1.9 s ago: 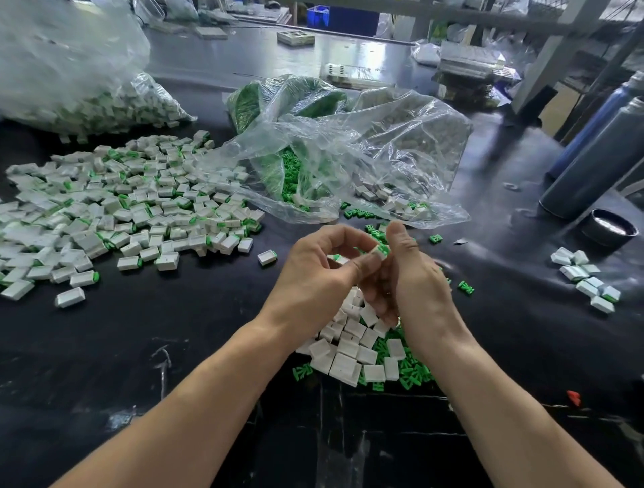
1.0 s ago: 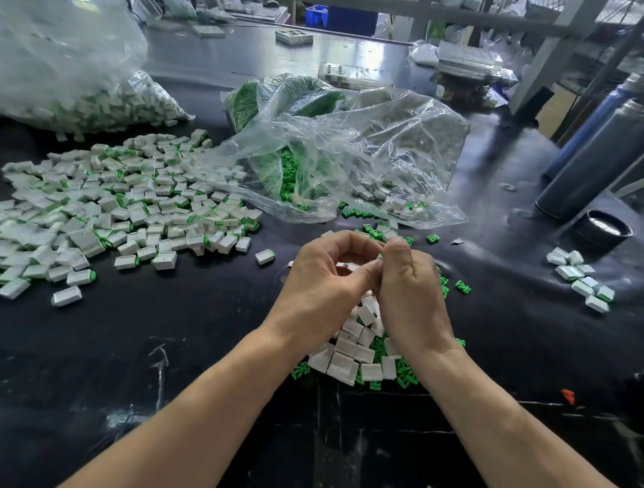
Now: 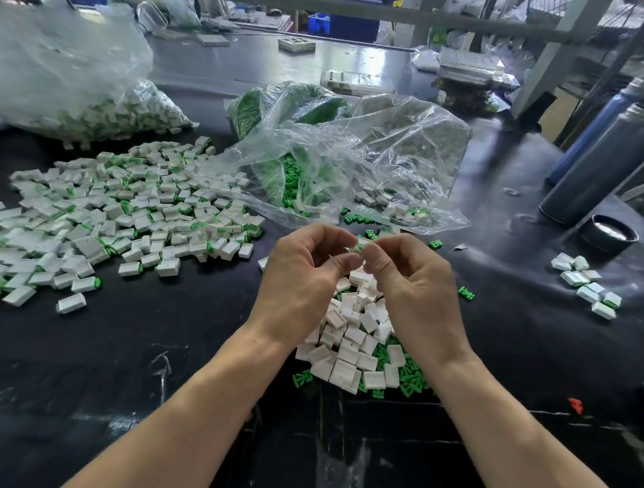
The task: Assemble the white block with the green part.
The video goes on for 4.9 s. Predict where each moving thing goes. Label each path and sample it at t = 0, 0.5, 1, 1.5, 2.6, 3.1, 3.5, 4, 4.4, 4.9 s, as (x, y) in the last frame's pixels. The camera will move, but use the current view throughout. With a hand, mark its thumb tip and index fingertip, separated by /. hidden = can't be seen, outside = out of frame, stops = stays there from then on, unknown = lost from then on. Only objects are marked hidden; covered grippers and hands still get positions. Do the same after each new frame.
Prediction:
white block: hidden hidden hidden hidden hidden (334, 252) (344, 252) (345, 254) (347, 255) (359, 255)
green plastic part: hidden hidden hidden hidden hidden hidden (400, 268) (375, 248) (370, 246) (367, 252)
left hand: (361, 258)/(357, 247) (344, 256)/(337, 248) (276, 250)/(272, 247) (303, 270)/(309, 271) (322, 273)/(325, 275) (333, 257)/(333, 252) (354, 260)/(346, 244) (353, 264)/(359, 247) (360, 262)/(373, 234) (362, 257)/(368, 251)
right hand: (366, 245)/(364, 255) (373, 244)/(368, 259) (393, 239)/(389, 261) (401, 260)/(401, 268) (402, 281)/(412, 293) (393, 286)/(400, 291) (403, 269)/(407, 270) (378, 250)/(378, 244) (373, 253)/(373, 240) (371, 252)/(368, 242)

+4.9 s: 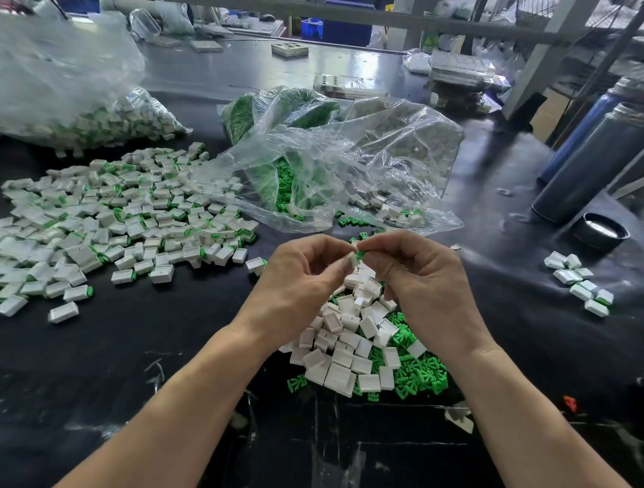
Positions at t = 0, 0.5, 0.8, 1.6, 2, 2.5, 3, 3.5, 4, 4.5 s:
white block: (351, 259) (352, 256) (354, 257) (352, 259) (353, 255) (351, 267) (349, 273) (371, 262) (378, 266) (379, 267)
green plastic part: (359, 255) (363, 248) (364, 248) (359, 256) (359, 253) (355, 266) (352, 270) (378, 256) (381, 262) (382, 263)
left hand: (355, 260)/(361, 254) (350, 259)/(355, 253) (351, 259)/(356, 255) (350, 261)/(355, 256) (352, 257)/(352, 250) (344, 276)/(351, 269) (343, 278)/(352, 273) (373, 264)/(370, 262) (378, 270)/(377, 267) (385, 268)/(382, 267)
right hand: (363, 255)/(360, 245) (365, 253)/(364, 237) (362, 258)/(365, 240) (363, 262)/(359, 247) (366, 254)/(362, 256) (358, 269)/(356, 271) (355, 273)/(353, 276) (391, 229)/(355, 291) (390, 247)/(369, 294) (391, 247)/(354, 284)

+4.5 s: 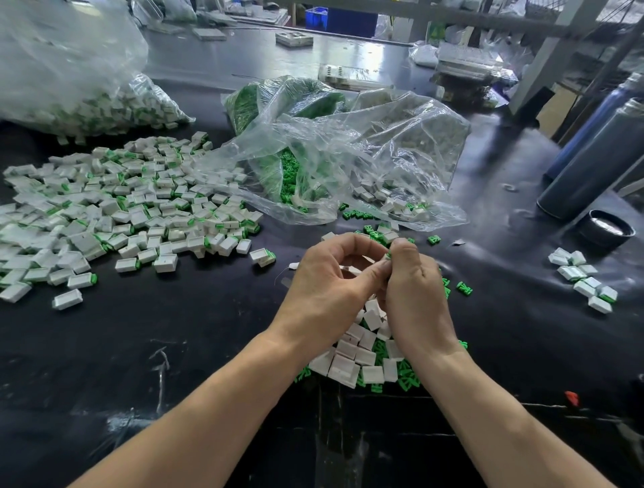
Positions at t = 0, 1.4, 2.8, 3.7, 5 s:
white block: (385, 259) hidden (262, 257) stops
green plastic part: (388, 256) hidden (270, 263) stops
white block: hidden hidden (351, 261) (350, 244) (362, 256)
left hand: (391, 260)/(388, 259) (299, 242)/(299, 243) (366, 271)/(364, 242) (342, 253)/(353, 241) (366, 260)/(367, 251)
right hand: (398, 239)/(359, 276) (412, 227)/(412, 249) (360, 256)/(365, 245) (386, 274)/(394, 278) (375, 246)/(376, 241)

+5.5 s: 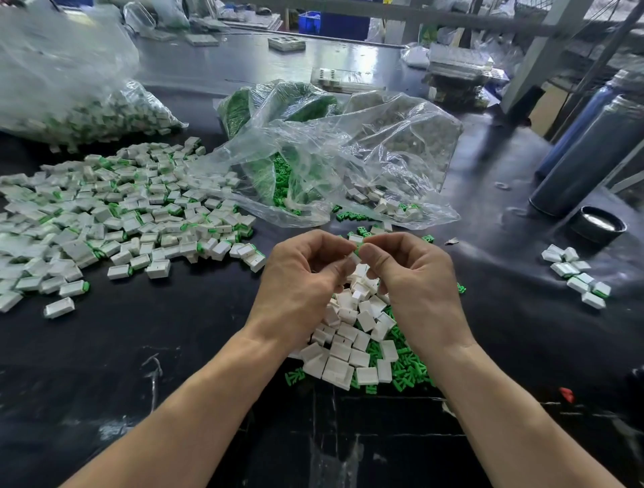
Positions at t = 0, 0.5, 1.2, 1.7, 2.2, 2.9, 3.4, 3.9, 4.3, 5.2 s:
white block: (354, 258) (345, 253) (344, 261) (346, 262) (351, 246) (380, 256) (370, 254) (369, 247) (360, 244) (363, 245)
green plastic part: (358, 250) (350, 252) (349, 259) (351, 258) (358, 241) (386, 252) (378, 250) (376, 242) (368, 239) (368, 242)
left hand: (356, 261)/(356, 253) (347, 257)/(348, 245) (333, 268)/(349, 261) (335, 267)/(349, 261) (350, 251)/(352, 243) (378, 262)/(380, 257) (374, 259)/(378, 254) (373, 251)/(376, 246) (366, 247)/(370, 242) (370, 251)/(369, 247)
right hand: (362, 246)/(363, 248) (354, 255)/(356, 260) (350, 266)/(349, 269) (354, 266)/(350, 266) (390, 215)/(360, 256) (393, 228)/(352, 269) (388, 228)/(341, 258) (385, 221)/(338, 248) (380, 220)/(334, 249) (379, 220)/(338, 265)

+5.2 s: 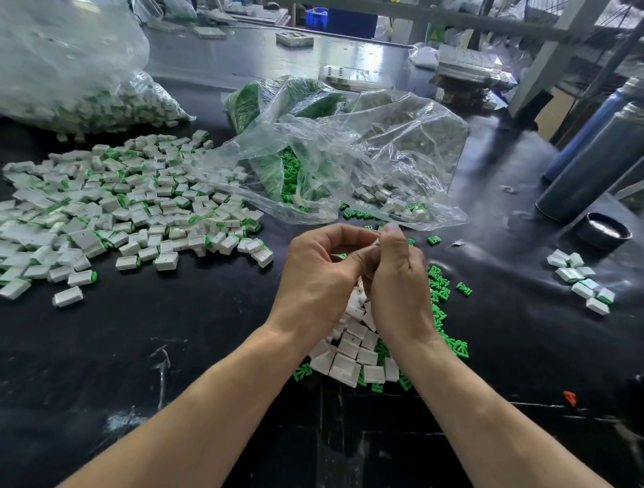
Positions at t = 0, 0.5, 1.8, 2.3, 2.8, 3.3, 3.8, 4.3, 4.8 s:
white block: (377, 244) (359, 241) hidden hidden hidden hidden (266, 245) stops
green plastic part: (379, 240) (362, 238) hidden hidden hidden hidden hidden hidden hidden
green plastic part: hidden hidden hidden hidden hidden (388, 239) (365, 240) stops
left hand: (381, 250)/(379, 245) (361, 245)/(359, 238) (274, 237)/(276, 222) (323, 265)/(338, 243) (334, 270)/(338, 259) (336, 261)/(334, 255) (351, 255)/(358, 244) (351, 249)/(354, 241) (361, 256)/(363, 247)
right hand: (391, 219)/(349, 263) (367, 235)/(366, 238) (408, 243)/(409, 254) (386, 260)/(394, 262) (384, 264)/(394, 264) (389, 245)/(389, 238) (367, 244)/(371, 234) stops

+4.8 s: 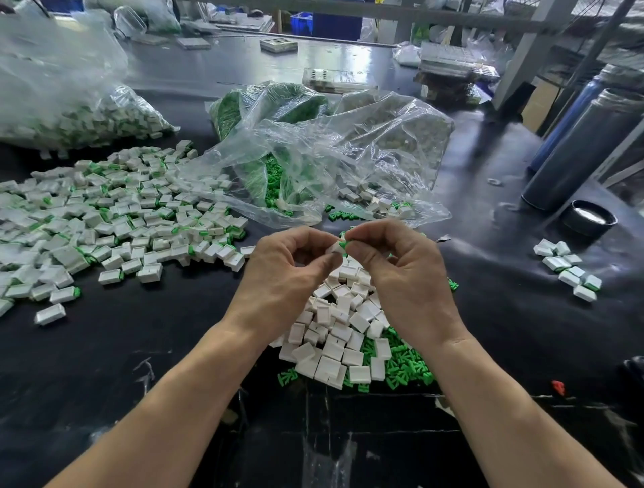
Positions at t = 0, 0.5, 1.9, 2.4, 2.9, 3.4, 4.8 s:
white block: (336, 249) (334, 253) (357, 253) (359, 252) (365, 253) (361, 249) (338, 242)
green plastic part: (343, 244) (339, 250) (363, 248) (364, 245) (368, 248) (364, 244) (344, 239)
left hand: (341, 257)/(343, 248) (334, 262)/(340, 254) (360, 256)/(359, 249) (365, 257)/(359, 249) (373, 258)/(370, 252) (368, 253)/(365, 249) (340, 250)/(339, 241)
right hand: (346, 248)/(348, 238) (346, 252)/(344, 246) (373, 217)/(341, 286) (379, 214)/(333, 273) (375, 222)/(332, 258) (367, 229)/(330, 255) (354, 234)/(349, 233)

